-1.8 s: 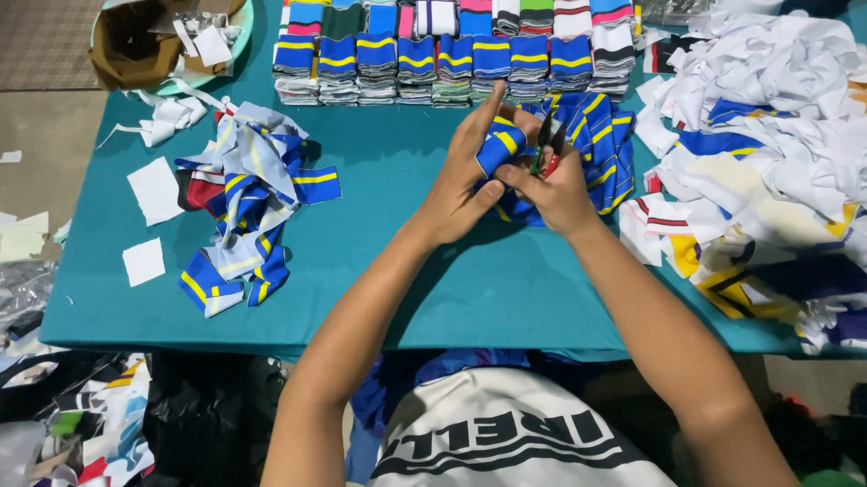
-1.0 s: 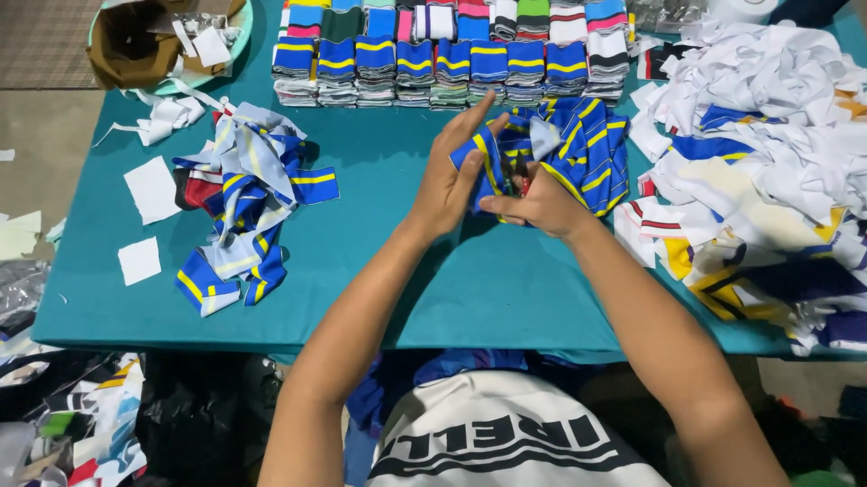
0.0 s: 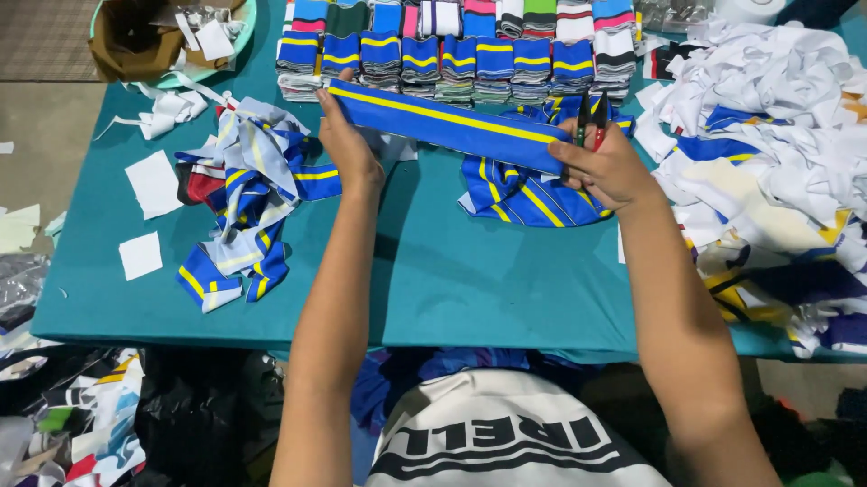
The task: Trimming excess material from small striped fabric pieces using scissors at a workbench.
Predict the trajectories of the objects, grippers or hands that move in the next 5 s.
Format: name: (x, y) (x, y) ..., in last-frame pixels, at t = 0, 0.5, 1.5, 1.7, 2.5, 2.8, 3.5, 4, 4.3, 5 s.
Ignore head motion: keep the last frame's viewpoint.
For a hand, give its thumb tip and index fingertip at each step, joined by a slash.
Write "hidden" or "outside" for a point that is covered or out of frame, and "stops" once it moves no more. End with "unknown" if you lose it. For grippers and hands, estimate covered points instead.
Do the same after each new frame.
red-handled thread snips: (589, 126) (562, 138) (538, 154) (533, 151) (603, 116) (639, 112) (674, 103) (555, 139) (522, 167) (552, 152)
narrow blue fabric strip with yellow stripe: (447, 126) (506, 153) (483, 161) (480, 158) (525, 152) (529, 125) (520, 117) (491, 171) (485, 170) (442, 141)
left hand: (319, 92)/(348, 70) (512, 171)/(512, 135) (491, 150)/(521, 138) (480, 142)/(504, 123) (496, 152)/(505, 140) (482, 138)/(490, 122) (384, 109)/(390, 95) (509, 157)/(507, 150) (466, 123)/(474, 136) (333, 94)/(349, 111)
right hand: (547, 149)/(560, 137) (531, 162)/(530, 150) (493, 182)/(497, 168) (496, 175)/(502, 156) (559, 124)/(562, 110) (593, 101)/(600, 107) (639, 84)/(644, 105) (510, 151)/(519, 144) (482, 189)/(494, 167) (524, 193)/(525, 178)

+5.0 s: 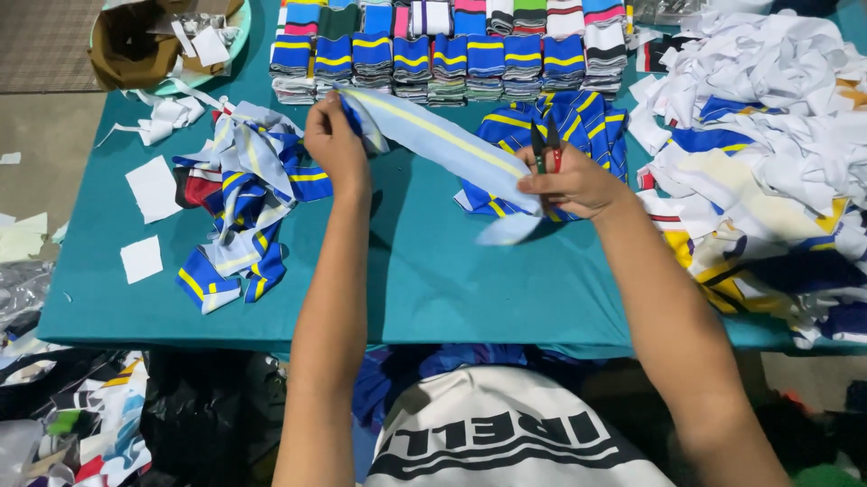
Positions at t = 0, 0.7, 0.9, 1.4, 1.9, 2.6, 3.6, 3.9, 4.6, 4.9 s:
red-handled thread snips: (546, 149) (622, 94) (633, 95) (618, 98) (530, 139) (552, 130) (547, 120) (554, 122) (555, 135) (555, 140)
narrow blue fabric strip with yellow stripe: (436, 141) (465, 108) (480, 120) (472, 139) (502, 163) (508, 179) (290, 182) (244, 183) (283, 143) (283, 143)
wide blue fabric panel with yellow stripes: (569, 135) (569, 135) (569, 135) (569, 135) (569, 135) (569, 135) (524, 128) (533, 138) (533, 142) (513, 141)
left hand: (328, 97)/(344, 113) (326, 100)/(346, 106) (345, 86)/(352, 94) (386, 98)/(370, 128) (518, 186)/(517, 172) (471, 181)/(478, 172) unknown
right hand: (519, 190)/(520, 175) (582, 101)/(592, 124) (609, 94)/(625, 114) (577, 110)/(585, 117) (519, 143)/(505, 167) (518, 146)/(510, 146) (516, 139)/(501, 145) (521, 139)/(511, 145) (545, 151)/(545, 137) (526, 172)/(540, 152)

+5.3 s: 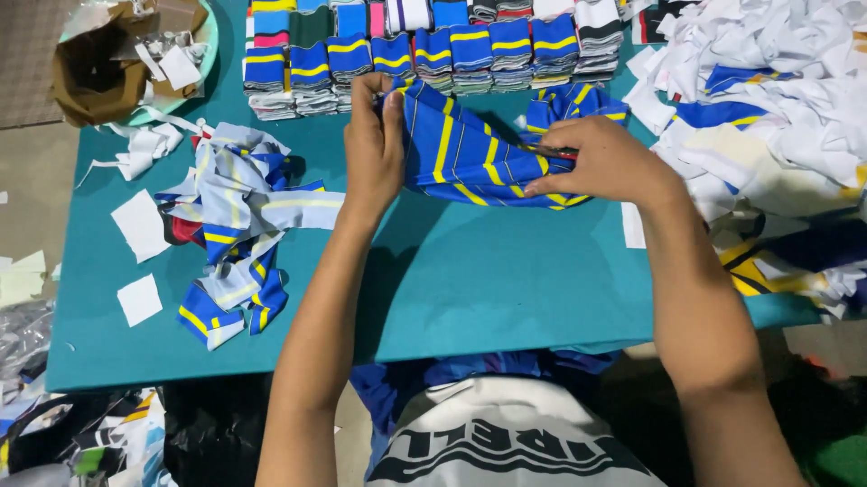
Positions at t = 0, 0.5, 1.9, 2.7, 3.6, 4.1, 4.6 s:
red-handled thread snips: (553, 153) (617, 101) (735, 6) (670, 130) (627, 120) (558, 176) (652, 90)
wide blue fabric panel with yellow stripes: (485, 156) (482, 150) (489, 154) (491, 182) (481, 168) (473, 159) (478, 150)
left hand: (393, 96)/(397, 97) (309, 87)/(307, 85) (325, 64)/(336, 28) (366, 200)/(362, 210) (368, 155)/(377, 170) (414, 211)/(409, 198) (393, 183)/(394, 176)
right hand: (529, 195)/(552, 175) (589, 126)/(616, 124) (659, 18)/outside (632, 143)/(635, 146) (600, 143)/(590, 149) (548, 202)/(550, 181) (632, 76)/(632, 55)

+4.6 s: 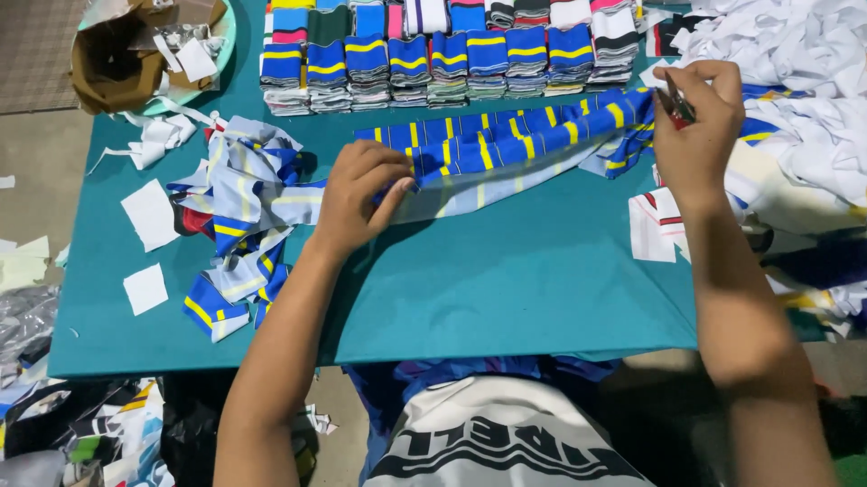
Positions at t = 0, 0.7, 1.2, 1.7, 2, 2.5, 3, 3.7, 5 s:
red-handled thread snips: (675, 101) (688, 103) (698, 100) (642, 118) (727, 35) (661, 69) (556, 163) (517, 164) (501, 189)
wide blue fabric panel with yellow stripes: (501, 153) (510, 145) (510, 150) (498, 154) (508, 113) (516, 148) (516, 150) (534, 139) (521, 127)
left hand: (412, 183)/(412, 176) (392, 154)/(393, 156) (375, 157)/(362, 144) (396, 165)/(410, 150) (374, 79)/(375, 47) (463, 146)/(454, 131) (467, 142)/(474, 107) (488, 159)/(504, 141) (482, 161)/(472, 100)
right hand: (655, 87)/(657, 66) (664, 96)/(675, 83) (684, 91)/(681, 72) (622, 109)/(625, 105) (693, 39)/(689, 39) (639, 87)/(678, 62) (544, 179)/(555, 179) (523, 144)/(498, 185) (492, 153)/(480, 198)

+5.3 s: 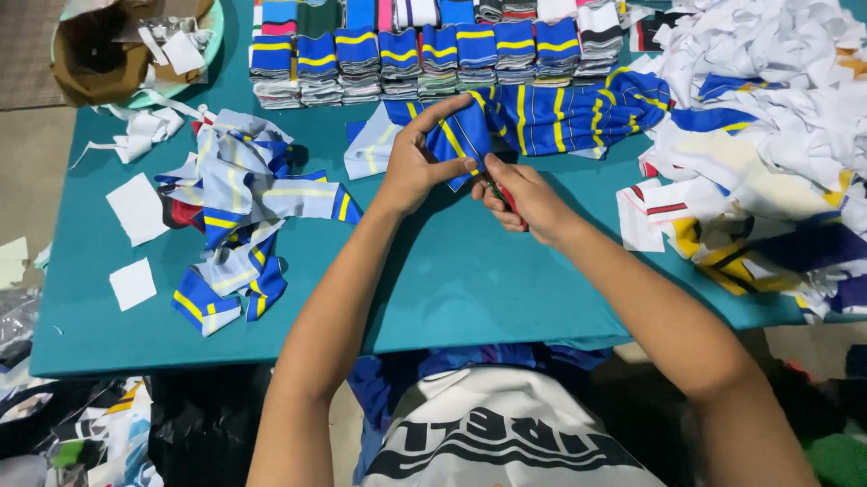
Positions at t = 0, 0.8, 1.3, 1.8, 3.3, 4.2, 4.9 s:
left hand: (478, 165)/(462, 93) (474, 165)/(458, 93) (472, 164)/(455, 89) (479, 169)/(470, 103) (485, 171)/(469, 94) (495, 182)/(485, 100) (495, 187)/(489, 101)

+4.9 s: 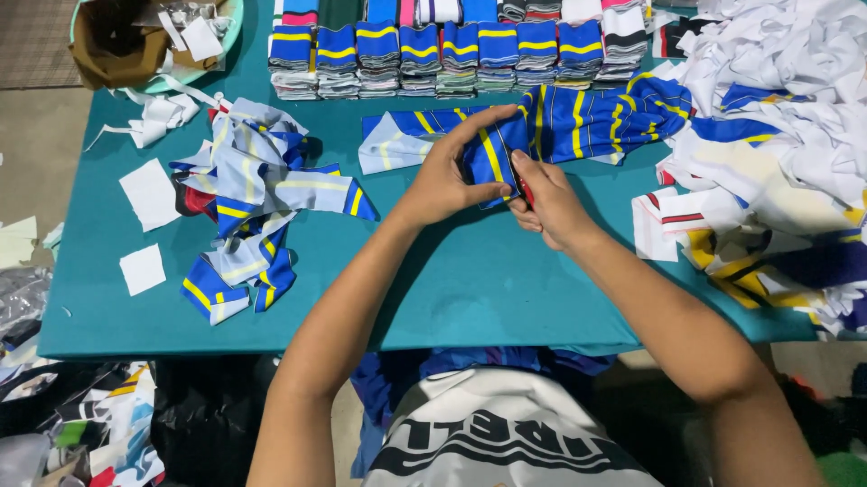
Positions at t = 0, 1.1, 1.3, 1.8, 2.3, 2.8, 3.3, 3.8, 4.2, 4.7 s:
red-handled thread snips: (523, 188) (526, 187) (523, 187) (544, 152) (594, 107) (542, 168) (513, 187) stops
left hand: (511, 188)/(511, 101) (516, 203)/(522, 114) (518, 200)/(521, 111) (445, 110)/(465, 88) (456, 122)/(466, 79) (463, 135)/(470, 95) (487, 160)/(485, 90) (496, 153)/(490, 86) (498, 166)/(491, 85) (500, 166)/(488, 80)
right hand: (515, 152)/(505, 194) (516, 148)/(511, 191) (513, 151)/(511, 192) (513, 168)/(537, 129) (593, 108)/(575, 89) (539, 134)/(508, 159) (505, 162)/(492, 190) (511, 158)/(498, 184) stops

